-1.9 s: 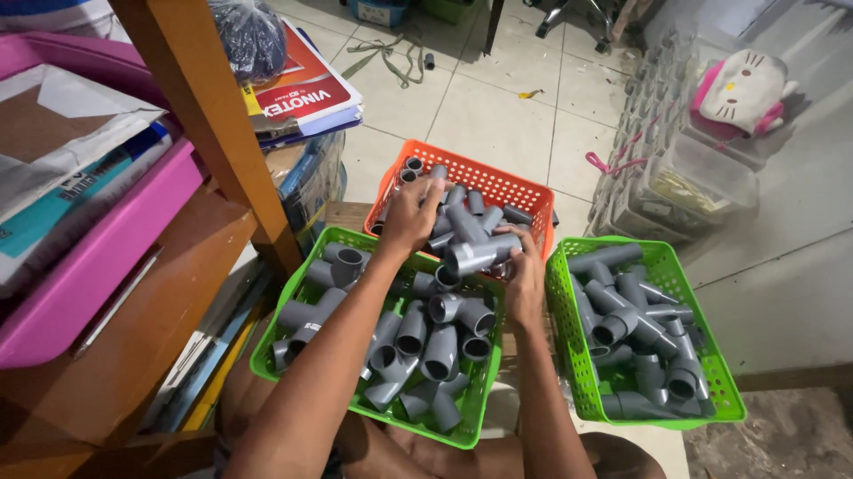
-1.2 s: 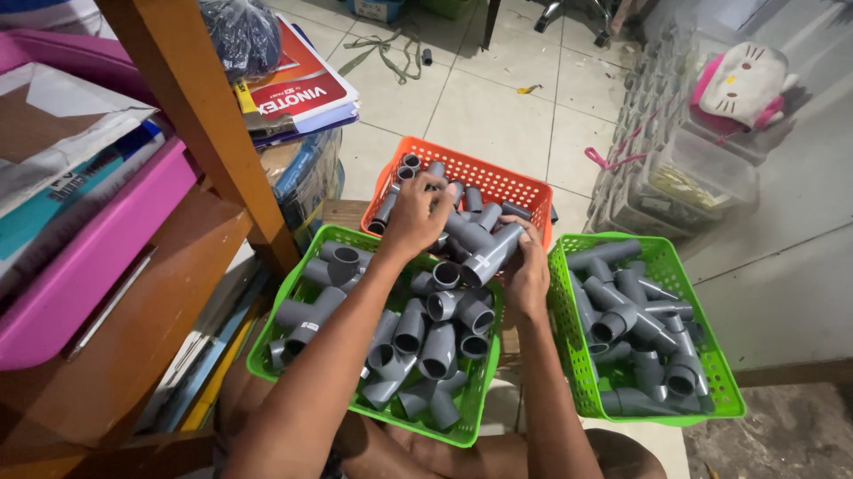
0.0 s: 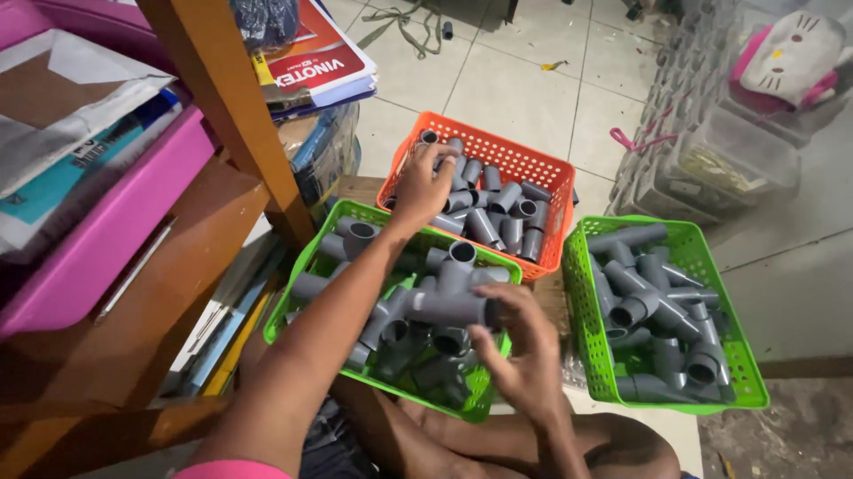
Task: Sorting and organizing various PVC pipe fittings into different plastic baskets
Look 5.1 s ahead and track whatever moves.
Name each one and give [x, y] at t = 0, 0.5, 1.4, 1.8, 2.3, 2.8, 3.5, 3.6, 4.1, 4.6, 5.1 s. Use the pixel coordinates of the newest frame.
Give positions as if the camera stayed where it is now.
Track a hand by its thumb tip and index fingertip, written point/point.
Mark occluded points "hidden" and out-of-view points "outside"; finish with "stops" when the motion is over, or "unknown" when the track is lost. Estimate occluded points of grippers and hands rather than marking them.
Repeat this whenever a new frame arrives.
grey PVC tee fitting with label: [450, 302] [413, 273] stops
grey PVC tee fitting: [645, 298] [645, 298] [645, 298] [646, 301] [635, 258] [498, 196] [482, 186] [484, 189] [507, 194] [517, 190] [497, 190]
left hand: [449, 161]/[455, 155] [462, 175]/[464, 169] [472, 185]/[468, 180] [472, 185]/[469, 182] [473, 165]/[469, 175] [471, 163]/[467, 168] [440, 149]/[436, 153] [444, 150]/[441, 155] [467, 162]/[464, 166] [466, 159]/[465, 163] [479, 174]/[470, 154]
right hand: [477, 325]/[480, 293] [479, 354]/[476, 325] [640, 330]/[635, 273] [653, 325]/[639, 273] [626, 293]/[639, 232] [474, 214]/[489, 200] [493, 216]/[514, 188] [476, 220]/[497, 194] [531, 210]/[534, 194] [531, 214]/[542, 196] [499, 219]/[519, 195]

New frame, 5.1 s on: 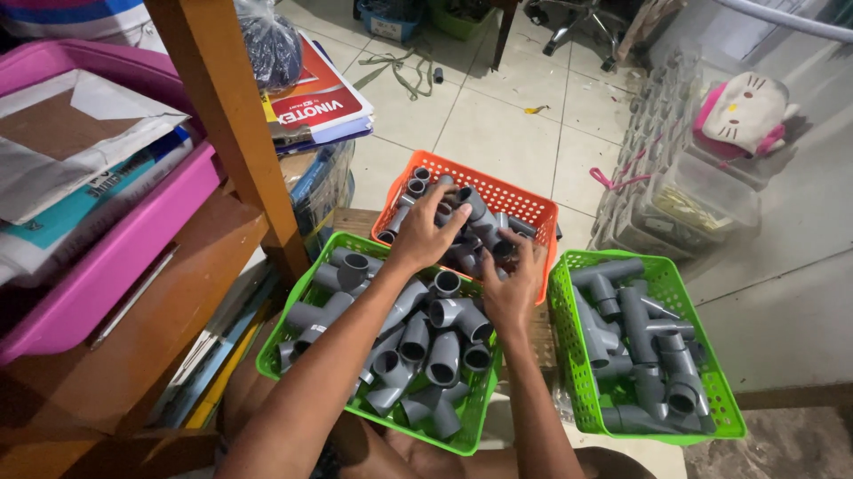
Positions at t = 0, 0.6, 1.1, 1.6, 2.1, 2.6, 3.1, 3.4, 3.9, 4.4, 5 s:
grey PVC tee fitting: [485, 225] [489, 229] [494, 232] [491, 234] [497, 240] [489, 228] [494, 225] [493, 219] [504, 231] [522, 237] [520, 230]
left hand: [469, 210]/[460, 191] [465, 213]/[458, 202] [473, 216]/[466, 209] [479, 217]/[462, 211] [479, 223]/[464, 229] [472, 214]/[459, 213] [473, 210]/[457, 211] [463, 196]/[453, 210] [477, 216]/[468, 231] [451, 194]/[450, 219] [449, 188]/[455, 209]
right hand: [487, 252]/[505, 229] [503, 259]/[517, 236] [496, 250]/[522, 225] [497, 249]/[515, 232] [496, 251]/[514, 233] [485, 234]/[505, 225] [494, 237]/[514, 211] [485, 234]/[531, 204] [495, 225]/[501, 232] [505, 240]/[530, 226] [520, 243]/[538, 232]

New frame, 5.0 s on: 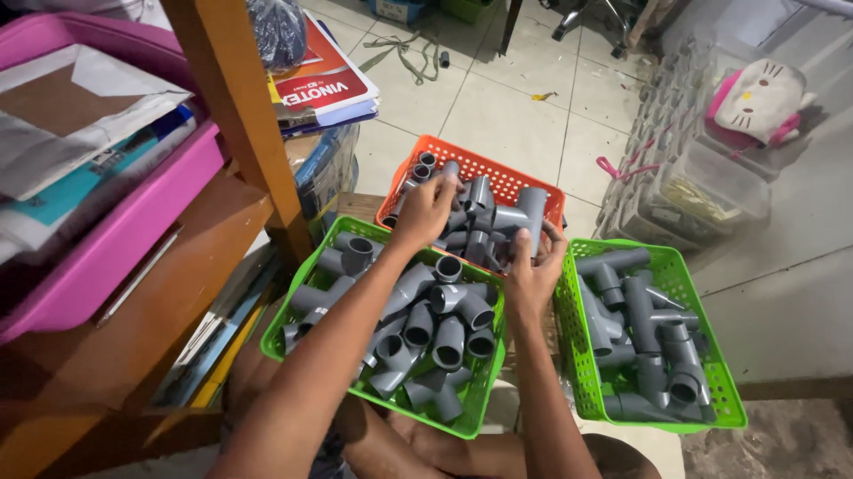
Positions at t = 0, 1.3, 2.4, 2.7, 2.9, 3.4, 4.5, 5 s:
grey PVC tee fitting: [525, 220] [434, 382] [444, 386] stops
grey PVC tee fitting with barcode sticker: [640, 314] [640, 314] [640, 314] [646, 304] [652, 299] [662, 271] [466, 214] [463, 207]
left hand: [454, 176]/[460, 197] [438, 208]/[421, 214] [441, 211]/[424, 218] [442, 210]/[424, 218] [441, 210]/[423, 218] [443, 210]/[422, 218] [433, 181]/[425, 205] [430, 178]/[424, 204]
right hand: [525, 233]/[544, 222] [447, 389]/[444, 361] [630, 326]/[661, 304] [628, 327]/[663, 302] [632, 322]/[666, 296] [639, 285]/[667, 256] [474, 228]/[493, 202] [502, 221]/[517, 203]

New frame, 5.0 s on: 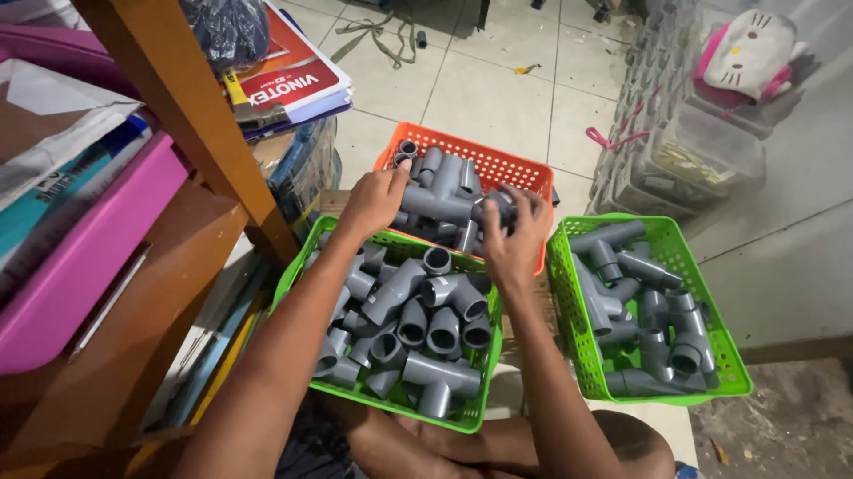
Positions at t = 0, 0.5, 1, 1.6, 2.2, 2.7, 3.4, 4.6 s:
grey PVC tee fitting with barcode sticker: [441, 198] [471, 201] [452, 190] [443, 201] [455, 203] [465, 198] [405, 268] [368, 339]
grey PVC tee fitting with white sticker: [689, 343] [689, 343] [689, 343] [689, 343] [689, 343] [689, 343] hidden [679, 324]
left hand: [409, 167]/[406, 195] [412, 167]/[410, 191] [434, 193]/[423, 189] [429, 190]/[430, 176] [429, 185]/[425, 183] [434, 192]/[426, 188] [411, 161]/[419, 180] [423, 195]/[419, 198]
right hand: [487, 206]/[501, 186] [497, 208]/[498, 189] [464, 221]/[473, 185] [454, 236]/[457, 194] [469, 225]/[481, 189] [482, 222]/[496, 187] [426, 288]/[428, 246] [665, 324]/[688, 297]

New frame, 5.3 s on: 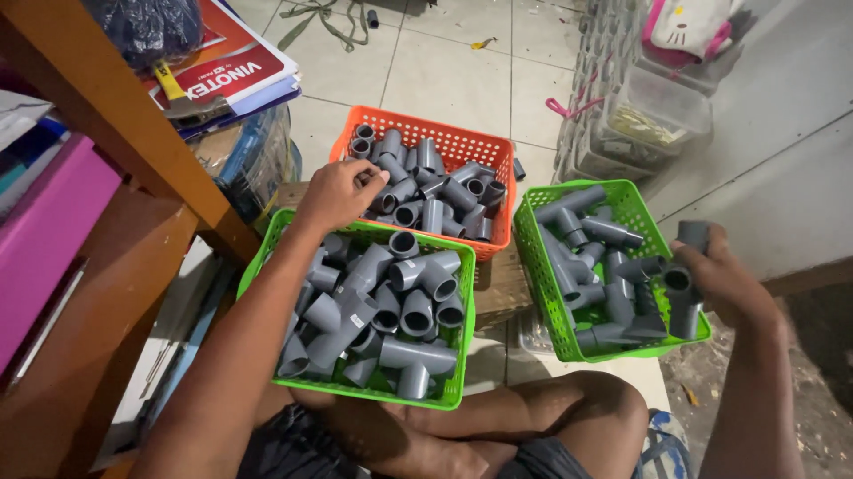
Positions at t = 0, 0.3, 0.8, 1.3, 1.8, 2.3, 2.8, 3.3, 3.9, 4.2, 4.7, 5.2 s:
grey PVC tee fitting with white sticker: [685, 281] [681, 279] [660, 240] [461, 188] [466, 183] [424, 173] [424, 183] [410, 175] [398, 162] [398, 162] [399, 159] [356, 113]
small grey PVC tee fitting: hidden [685, 233] [656, 219] [500, 189] [507, 190] [468, 172] [472, 175] [475, 172] [448, 156] stops
left hand: [384, 176]/[382, 183] [385, 176]/[383, 182] [385, 176]/[383, 183] [390, 175]/[386, 179] [398, 181]/[385, 177] [401, 188]/[391, 169] [400, 204]/[388, 173] [391, 189]/[388, 159] [384, 173]/[369, 152] [384, 172]/[366, 152] [382, 162]/[361, 153] [329, 125]/[312, 128]
right hand: [676, 243]/[684, 235] [684, 232]/[679, 237] [697, 195]/[662, 207] [490, 170]/[484, 167] [506, 173]/[515, 187] [460, 168]/[471, 161] [479, 169]/[467, 175] [475, 165]/[482, 159] [402, 195]/[423, 168] [400, 198]/[423, 178] [417, 194]/[436, 182] [446, 179]/[472, 160]

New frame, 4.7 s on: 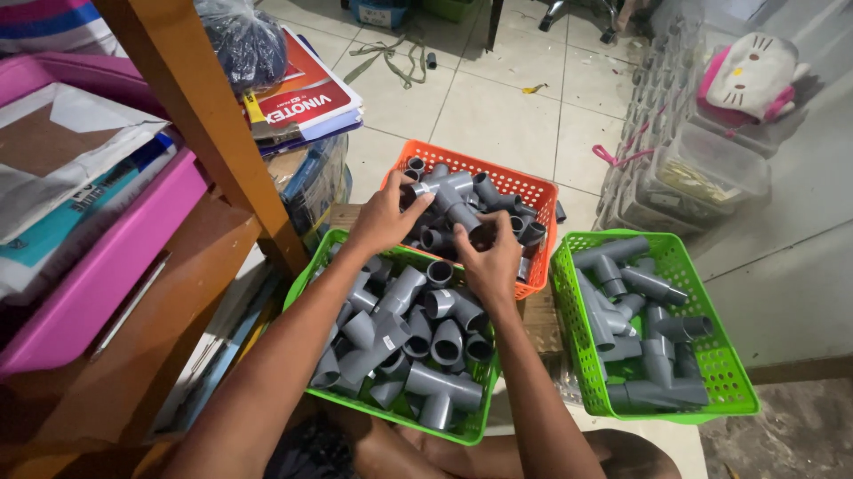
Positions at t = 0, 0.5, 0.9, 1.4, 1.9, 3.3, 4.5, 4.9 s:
grey PVC tee fitting with white sticker: [446, 196] [413, 151] [367, 239] [374, 312] stops
long grey PVC tee fitting: [609, 254] [609, 254] [609, 254] [609, 254] [609, 254] [603, 232] [476, 235] [474, 243]
left hand: [430, 197]/[411, 187] [388, 160]/[371, 161] [351, 270]/[328, 238] [360, 332]/[342, 307] [371, 300]/[366, 279] [507, 235]/[503, 215] [466, 231]/[462, 235] [463, 234]/[464, 240]
right hand: [459, 229]/[479, 219] [489, 218]/[517, 203] [495, 225]/[520, 204] [494, 224]/[502, 210] [619, 263]/[630, 247] [594, 257]/[620, 212] [511, 222]/[502, 218] [520, 231]/[511, 218]

